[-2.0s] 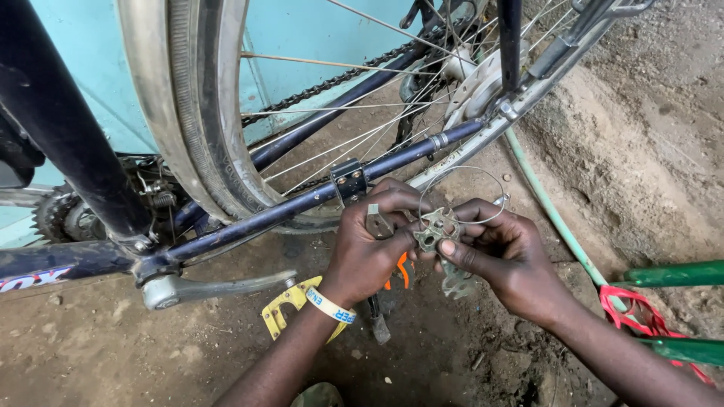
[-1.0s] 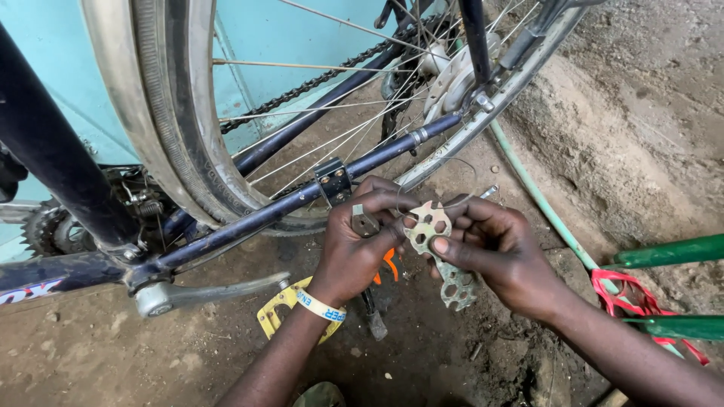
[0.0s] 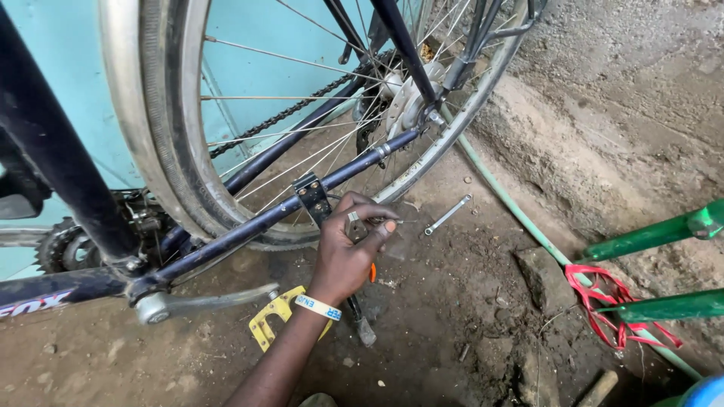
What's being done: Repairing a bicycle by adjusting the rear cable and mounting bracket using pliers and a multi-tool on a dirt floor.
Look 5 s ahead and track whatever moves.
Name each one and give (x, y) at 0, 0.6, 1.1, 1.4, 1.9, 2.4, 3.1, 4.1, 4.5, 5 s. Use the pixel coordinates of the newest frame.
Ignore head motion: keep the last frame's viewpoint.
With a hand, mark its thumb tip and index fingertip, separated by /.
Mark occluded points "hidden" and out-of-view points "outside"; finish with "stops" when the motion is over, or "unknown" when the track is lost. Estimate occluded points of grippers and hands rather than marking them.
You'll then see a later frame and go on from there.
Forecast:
flat metal multi-hole wrench: (472, 229) (530, 171) (530, 177) (508, 178) (504, 183) (485, 180) (475, 182) (490, 169) (501, 169) (517, 181)
orange-handled pliers: (361, 240) (356, 240) (356, 241) (357, 240) (359, 240) (365, 232) (362, 229) (366, 245) (357, 251) (378, 281)
thin steel bicycle cable: (402, 220) (407, 230) (410, 229) (411, 231) (412, 230) (414, 239) (399, 247) (392, 192) (406, 202) (436, 206)
left hand: (395, 226)/(394, 219) (391, 227)/(394, 222) (390, 226)/(396, 218) (392, 226)/(397, 221) (394, 225)/(399, 218) (398, 216)/(396, 223) (392, 223)/(398, 224) (391, 216)/(399, 215) (386, 219)/(398, 213) (419, 252)/(445, 247)
right hand: (643, 167)/(619, 160) (555, 169)/(562, 149) (574, 157)/(571, 154) (563, 164)/(567, 169) (559, 163)/(554, 166) (550, 168)/(544, 157) (546, 178)/(536, 157) (563, 162)/(529, 141) (573, 158)/(550, 155) (582, 162)/(584, 164)

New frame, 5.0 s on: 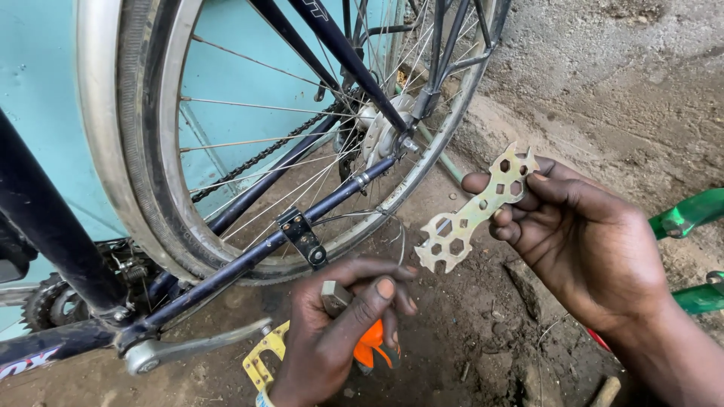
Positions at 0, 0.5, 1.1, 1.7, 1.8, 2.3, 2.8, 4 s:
flat metal multi-hole wrench: (481, 207) (480, 212) (476, 210) (474, 209) (474, 209) (461, 216) (446, 225) (411, 235)
orange-handled pliers: (353, 318) (350, 329) (341, 316) (345, 312) (345, 312) (349, 311) (357, 311) (376, 344)
thin steel bicycle cable: (403, 240) (390, 242) (371, 236) (381, 237) (380, 237) (385, 232) (387, 213) (384, 218)
left hand: (389, 287)/(416, 278) (391, 290)/(400, 235) (371, 268)/(388, 242) (377, 272)/(391, 262) (378, 271)/(396, 256) (382, 271)/(395, 245) (385, 280)/(395, 258) (415, 319)/(432, 303)
right hand: (537, 186)/(538, 189) (537, 183)/(527, 176) (536, 181)/(529, 177) (534, 181)/(530, 182) (534, 181)/(521, 178) (524, 190)/(510, 175) (512, 210)/(484, 171) (393, 233)/(402, 240)

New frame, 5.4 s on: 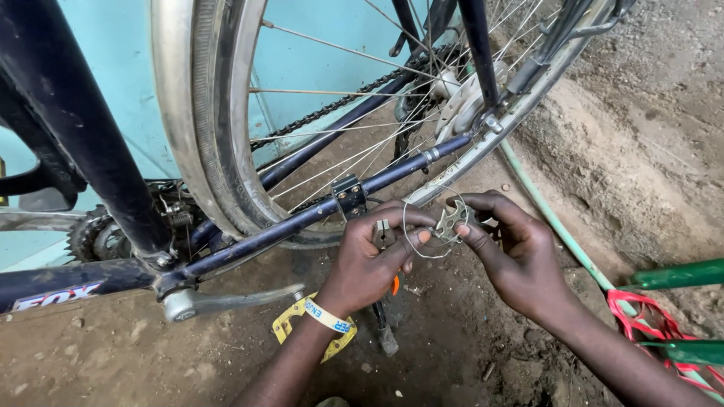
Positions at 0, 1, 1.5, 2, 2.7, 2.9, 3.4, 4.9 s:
flat metal multi-hole wrench: (455, 224) (453, 232) (457, 234) (458, 239) (442, 243) (461, 236) (468, 261) (459, 236)
thin steel bicycle cable: (407, 232) (427, 196) (434, 194) (430, 199) (414, 217) (427, 197) (432, 178) (441, 188)
left hand: (426, 235)/(436, 219) (427, 241)/(435, 236) (428, 244)/(435, 236) (432, 253)/(434, 247) (429, 256)/(432, 247) (427, 245)/(434, 240) (427, 226)/(435, 224) (426, 235)/(433, 232)
right hand: (452, 233)/(454, 199) (457, 237)/(452, 207) (462, 247)/(456, 216) (473, 247)/(452, 234) (472, 237)/(445, 248) (464, 236)/(463, 240) (461, 247)/(467, 223) (457, 246)/(456, 229)

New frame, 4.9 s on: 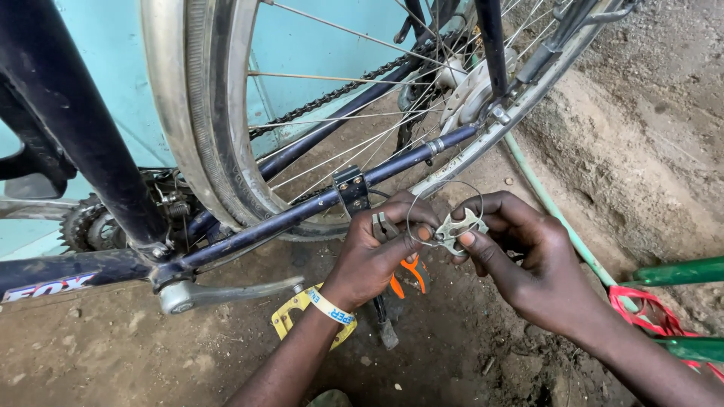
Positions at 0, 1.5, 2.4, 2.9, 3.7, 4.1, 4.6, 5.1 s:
flat metal multi-hole wrench: (464, 232) (462, 236) (462, 238) (463, 241) (475, 262) (507, 267) (517, 277) (514, 279)
thin steel bicycle cable: (446, 182) (439, 188) (437, 192) (437, 193) (455, 189) (468, 206) stops
left hand: (430, 230)/(437, 227) (428, 239)/(436, 238) (426, 242)/(433, 242) (428, 241)/(436, 243) (427, 227)/(437, 227) stops
right hand: (461, 241)/(460, 224) (447, 255)/(451, 230) (447, 255)/(451, 235) (445, 259)/(452, 237) (451, 256)/(449, 225) (516, 253)/(477, 222) (551, 237)/(485, 238) (548, 239)/(476, 229)

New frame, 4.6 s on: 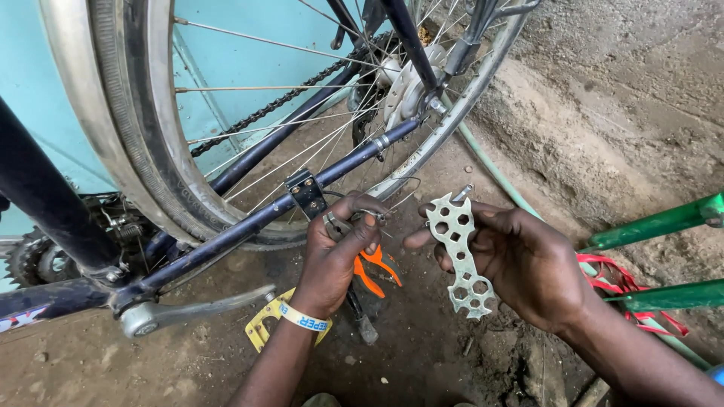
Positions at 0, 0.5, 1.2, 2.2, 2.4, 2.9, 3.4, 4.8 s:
flat metal multi-hole wrench: (460, 256) (459, 258) (456, 257) (473, 247) (486, 247) (468, 260) (494, 206) (439, 253)
orange-handled pliers: (355, 246) (354, 247) (353, 247) (360, 247) (361, 244) (396, 264) (381, 311) (397, 278)
thin steel bicycle cable: (409, 194) (406, 196) (406, 200) (419, 179) (431, 179) (431, 224) (448, 250) (470, 262)
left hand: (375, 214)/(385, 217) (375, 215)/(384, 219) (376, 217)/(385, 219) (396, 231)/(403, 228) (395, 231)/(407, 218) (445, 244)/(454, 223) (445, 296)/(468, 278) (410, 278)/(406, 275)
right hand: (484, 214)/(430, 224) (482, 217)/(422, 217) (482, 215)/(424, 217) (457, 223)/(454, 224) (474, 239)/(477, 246) (441, 287)/(423, 258) (482, 203)/(451, 187) (446, 278)/(421, 212)

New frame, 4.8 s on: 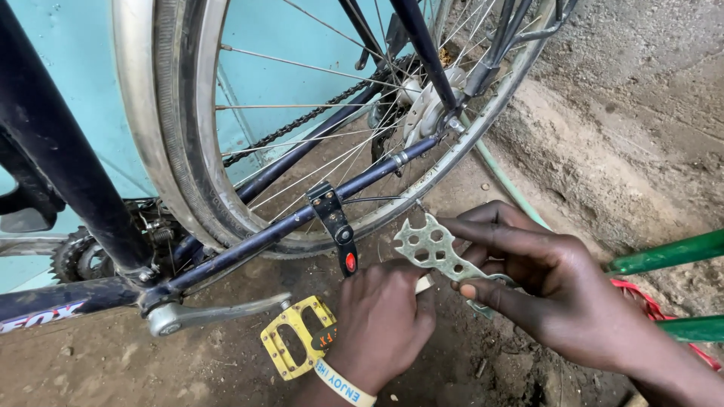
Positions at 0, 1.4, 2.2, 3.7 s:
flat metal multi-hole wrench: (456, 268) (409, 261) (415, 205) (397, 230)
orange-handled pliers: (413, 292) (360, 316) (337, 381) (368, 270)
thin steel bicycle cable: (486, 278) (430, 273) (407, 291) (418, 188)
left hand: (426, 292)/(422, 289) (413, 280)/(414, 284) (392, 401)/(409, 396) (383, 248)/(392, 228)
right hand: (463, 292)/(440, 227) (421, 288)/(404, 239) (420, 218)/(406, 193) (407, 230)/(398, 221)

